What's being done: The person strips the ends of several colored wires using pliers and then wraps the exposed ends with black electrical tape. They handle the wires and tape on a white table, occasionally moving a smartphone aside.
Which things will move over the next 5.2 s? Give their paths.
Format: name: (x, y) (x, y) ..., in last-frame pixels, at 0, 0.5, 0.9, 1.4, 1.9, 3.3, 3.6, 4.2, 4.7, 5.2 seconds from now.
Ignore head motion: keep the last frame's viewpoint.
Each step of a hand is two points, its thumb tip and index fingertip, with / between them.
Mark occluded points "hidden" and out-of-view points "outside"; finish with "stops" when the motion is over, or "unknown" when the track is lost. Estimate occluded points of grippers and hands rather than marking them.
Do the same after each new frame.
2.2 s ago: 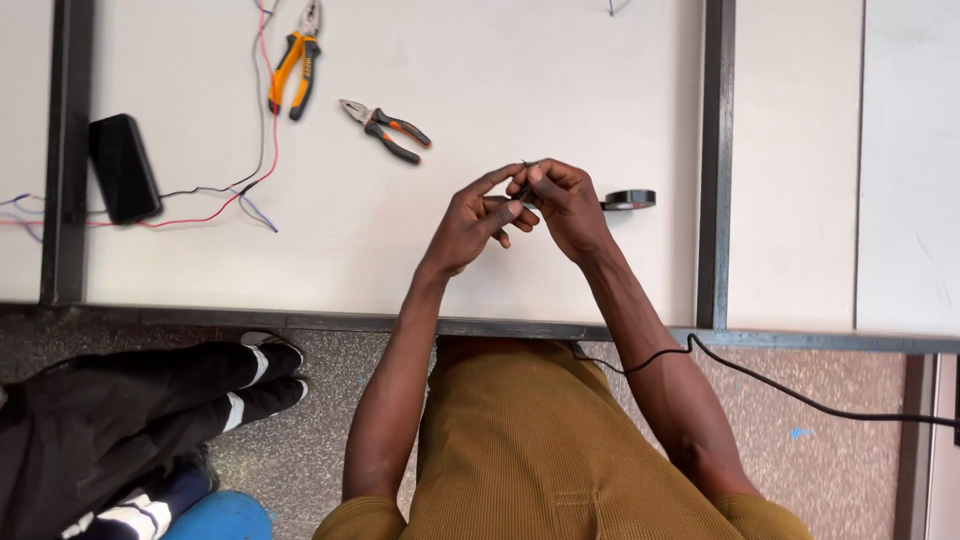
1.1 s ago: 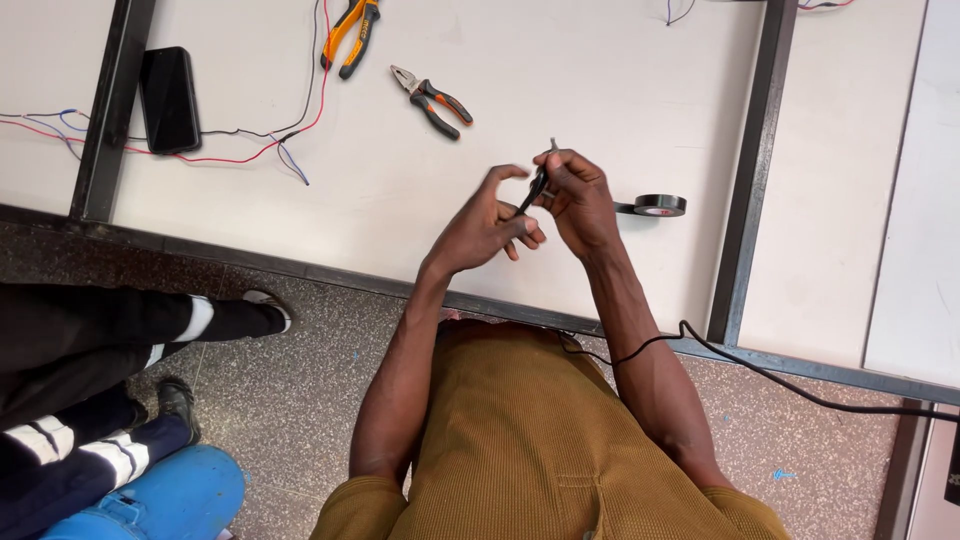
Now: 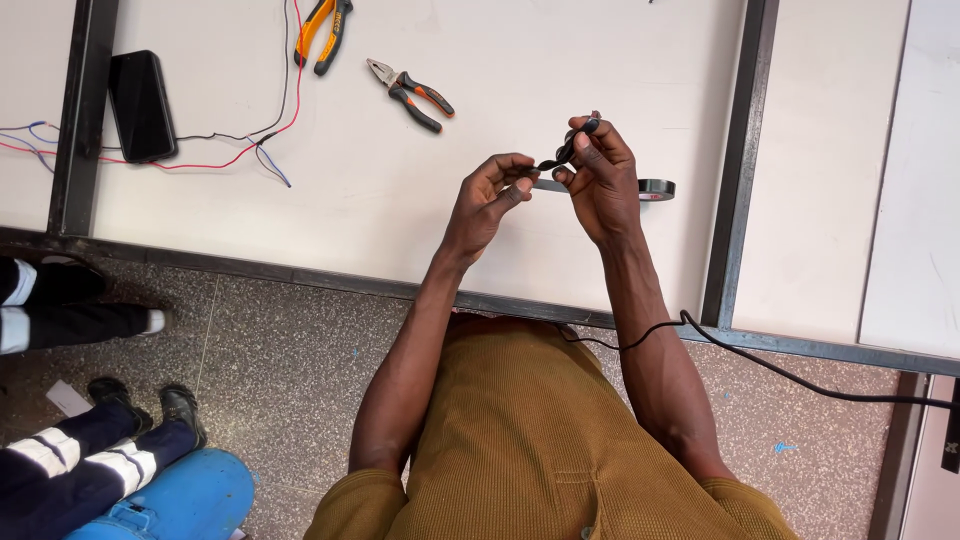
strip of black electrical tape: (564, 152) (573, 155) (562, 149) (531, 147) (451, 161) (329, 308) (307, 245) (267, 164) (266, 158) (243, 159)
red, black and blue wires: (254, 141) (254, 141) (254, 141) (254, 141) (254, 141) (254, 141) (254, 141) (274, 165) (282, 160) (270, 157)
left hand: (532, 181)/(532, 161) (533, 180)/(532, 179) (516, 178)/(515, 179) (494, 181)/(496, 177) (425, 150)/(427, 127) (313, 293)/(318, 292) (229, 202)/(235, 186) (257, 149)/(260, 144) (267, 152)/(266, 143) (200, 133)/(128, 87)
right hand: (577, 135)/(571, 124) (600, 133)/(597, 123) (591, 125)/(589, 116) (552, 127)/(548, 118) (445, 156)/(435, 143) (323, 300)/(328, 294) (296, 225)/(303, 227) (263, 165)/(271, 168) (264, 158)/(271, 161) (237, 159)/(245, 163)

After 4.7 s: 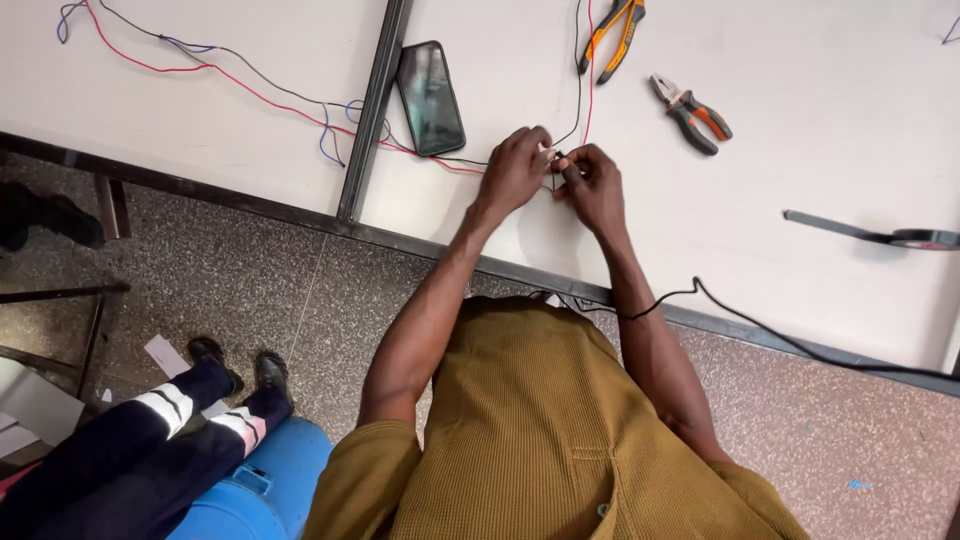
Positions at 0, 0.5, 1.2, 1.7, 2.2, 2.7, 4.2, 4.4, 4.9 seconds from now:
black smartphone: (429, 99) (423, 80) (738, 104) (929, 23) (863, 62) stops
strip of black electrical tape: (559, 162) (530, 159) (734, 176) (810, 165) (612, 125) (543, 153) (550, 155) (554, 149) (526, 101)
red, black and blue wires: (550, 162) (530, 156) (530, 156) (530, 156) (530, 156) (534, 161) (544, 158) (539, 155) (534, 148)
left hand: (547, 153)/(550, 145) (471, 127)/(429, 76) (728, 154)/(739, 92) (919, 41)/outside (533, 97)/(551, 95) (523, 153)/(531, 136) (521, 149)/(543, 146) (520, 147)/(538, 147) (524, 138)/(516, 126)
right hand: (560, 162)/(561, 164) (527, 159)/(528, 163) (749, 163)/(742, 164) (825, 152)/(815, 157) (612, 127)/(610, 128) (540, 156)/(542, 161) (552, 159)/(547, 166) (551, 121)/(546, 130) (549, 104)/(555, 77)

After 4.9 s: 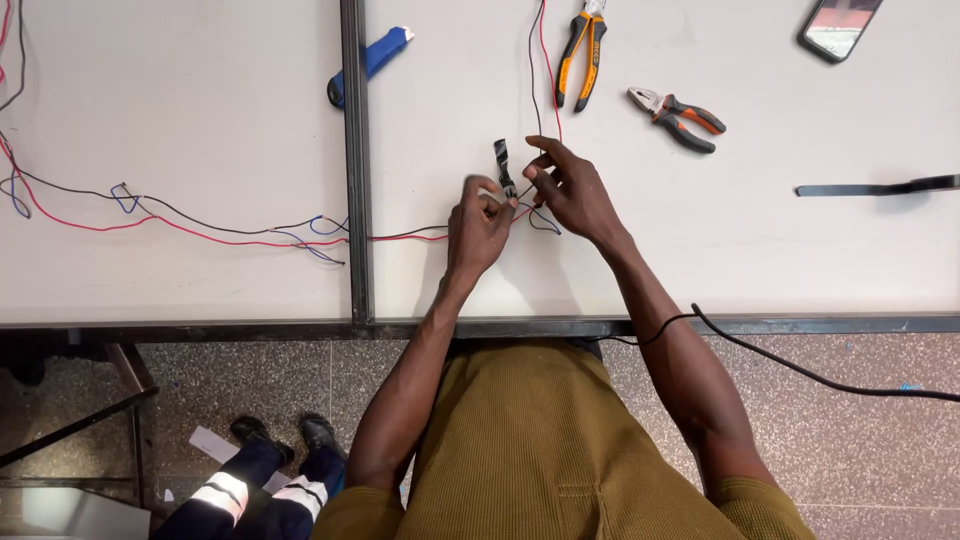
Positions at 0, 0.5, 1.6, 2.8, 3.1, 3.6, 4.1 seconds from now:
strip of black electrical tape: (504, 168) (511, 176) (521, 213) (527, 221) (524, 222) (568, 202) (518, 176)
left hand: (511, 204)/(500, 194) (509, 214)/(519, 205) (517, 201)/(514, 215) (525, 207)/(517, 212) (525, 208)/(522, 214) (522, 209)/(535, 214) (503, 218)/(505, 228)
right hand: (529, 170)/(527, 140) (528, 217)/(531, 195) (537, 224)/(523, 204) (547, 216)/(546, 205) (544, 216)/(538, 216) (554, 201)/(557, 199) (522, 170)/(516, 164)

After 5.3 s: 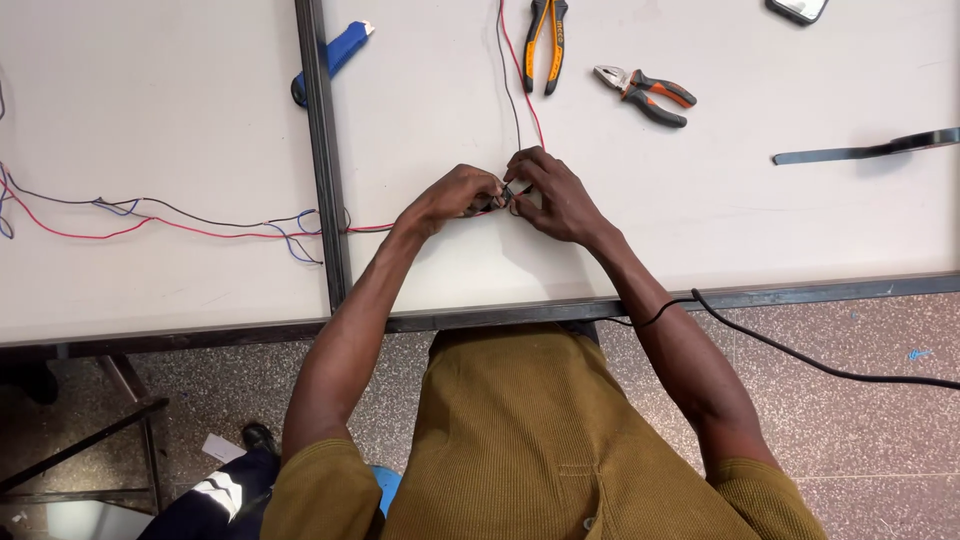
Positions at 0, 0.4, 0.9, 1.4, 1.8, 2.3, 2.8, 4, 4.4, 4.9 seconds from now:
strip of black electrical tape: (504, 195) (501, 203) (500, 191) (504, 187) (495, 164) (495, 152) (497, 164) (492, 161) (494, 174) (498, 183)
left hand: (501, 190)/(491, 202) (502, 188)/(508, 203) (493, 202)/(500, 174) (491, 191)/(506, 184) (500, 157)/(494, 181) (494, 156)/(491, 169) (471, 189)/(499, 163) (482, 175)/(481, 174) (470, 195)/(480, 162) (477, 191)/(488, 190)
right hand: (511, 202)/(509, 181) (516, 186)/(509, 171) (508, 190)/(507, 187) (522, 184)/(516, 174) (508, 190)/(511, 176) (503, 187)/(500, 179) (502, 184)/(498, 189) (499, 191)/(495, 182) (499, 185)/(496, 189) (506, 180)/(501, 187)

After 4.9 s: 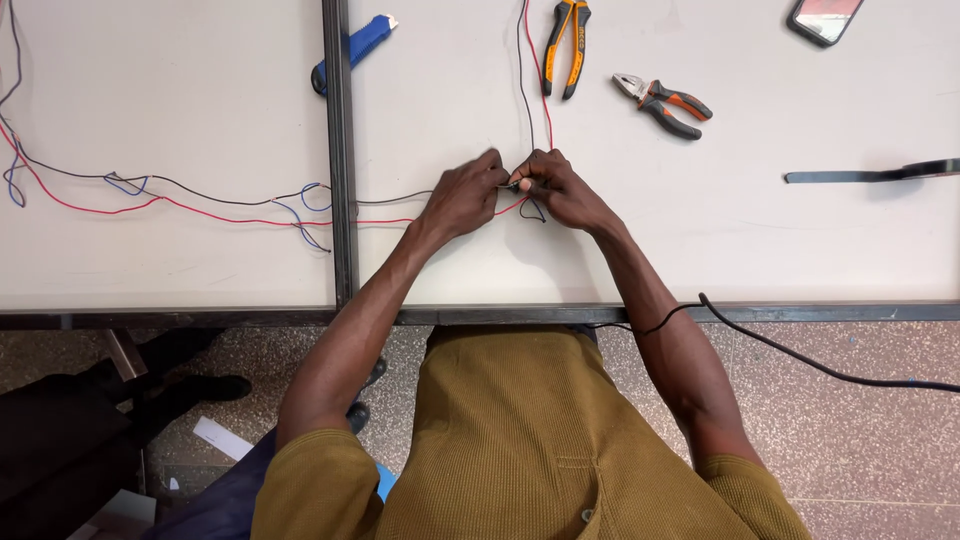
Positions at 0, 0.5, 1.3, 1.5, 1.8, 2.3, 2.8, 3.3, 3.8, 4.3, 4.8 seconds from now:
strip of black electrical tape: (511, 183) (511, 194) (501, 198) stops
left hand: (490, 190)/(501, 190) (494, 167)/(507, 161) (497, 209)/(495, 210) (501, 208)/(490, 200) (501, 203)/(499, 200) (496, 205)/(493, 209) (495, 204)/(494, 199) stops
right hand: (519, 181)/(513, 187) (512, 189)/(518, 202) (505, 186)/(512, 197) (506, 194)/(512, 199) stops

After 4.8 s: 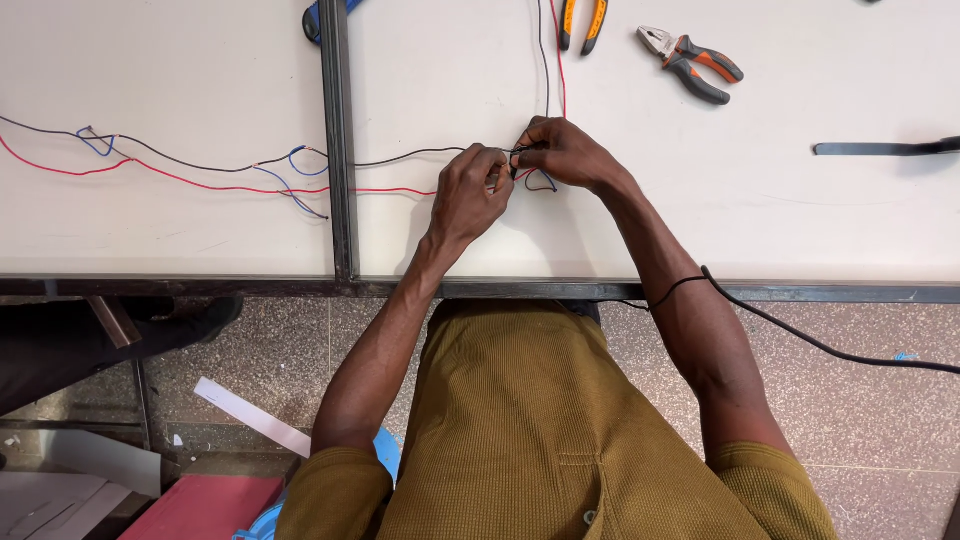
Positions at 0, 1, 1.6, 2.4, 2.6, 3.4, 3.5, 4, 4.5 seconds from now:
left hand: (504, 170)/(506, 165) (484, 167)/(488, 165) (502, 168)/(508, 160) (505, 164)/(501, 167) (501, 169)/(502, 165) (504, 162)/(507, 168) (502, 159)/(507, 165) (513, 159)/(510, 153) (505, 156)/(506, 161)

